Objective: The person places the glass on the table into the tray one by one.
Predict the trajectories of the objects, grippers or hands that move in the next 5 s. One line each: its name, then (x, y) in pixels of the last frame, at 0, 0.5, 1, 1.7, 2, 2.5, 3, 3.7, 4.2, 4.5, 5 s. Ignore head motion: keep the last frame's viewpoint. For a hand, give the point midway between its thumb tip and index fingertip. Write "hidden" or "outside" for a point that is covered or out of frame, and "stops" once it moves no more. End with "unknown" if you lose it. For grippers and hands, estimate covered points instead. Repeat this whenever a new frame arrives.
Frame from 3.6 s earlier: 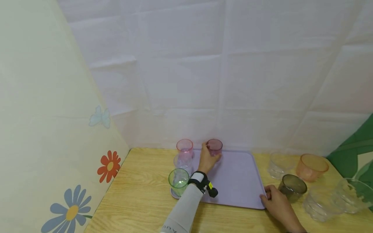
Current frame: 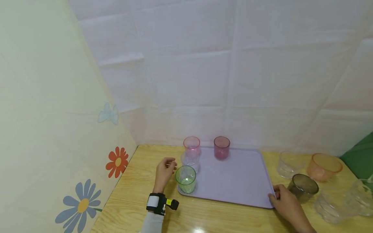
left hand: (182, 161) (186, 175) stops
right hand: (279, 192) (280, 191) (280, 190) (280, 191) (282, 186) (299, 177) (306, 176) (305, 179) (304, 180) (307, 181) (307, 182)

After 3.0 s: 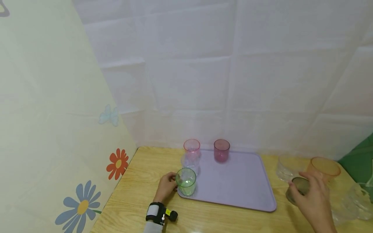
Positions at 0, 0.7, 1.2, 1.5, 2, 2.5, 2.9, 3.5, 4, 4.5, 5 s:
smoky gray glass: (298, 190) (298, 189) (296, 187) (296, 189) (297, 189) (296, 189) (293, 187) (291, 185) (281, 183) (265, 181) (249, 177)
right hand: (305, 178) (304, 181) (303, 182) (306, 183) (305, 185) (305, 184) (302, 182) (298, 179) (288, 178) (272, 178) (255, 173)

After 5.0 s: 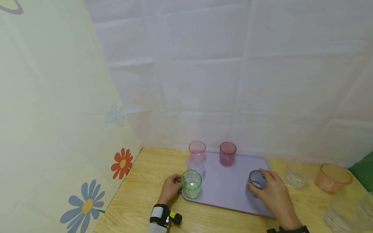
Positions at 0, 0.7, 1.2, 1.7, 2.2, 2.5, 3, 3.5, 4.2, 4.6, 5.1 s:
smoky gray glass: (257, 182) (242, 176) (236, 173) (231, 170) (227, 170) (226, 171) (226, 170) (226, 171) stops
right hand: (262, 178) (247, 172) (241, 169) (236, 166) (232, 165) (231, 166) (231, 166) (231, 166) (236, 167) (244, 171) (262, 174)

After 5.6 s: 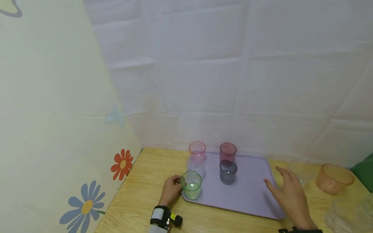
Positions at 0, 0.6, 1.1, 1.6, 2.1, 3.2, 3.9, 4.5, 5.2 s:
clear glass: (301, 173) (301, 173) (301, 173) (301, 173) (299, 174) (298, 175) (298, 176) (291, 177) (289, 178)
right hand: (280, 175) (299, 175) (306, 174) (308, 172) (308, 170) (310, 170) (310, 171) (302, 170) (300, 172)

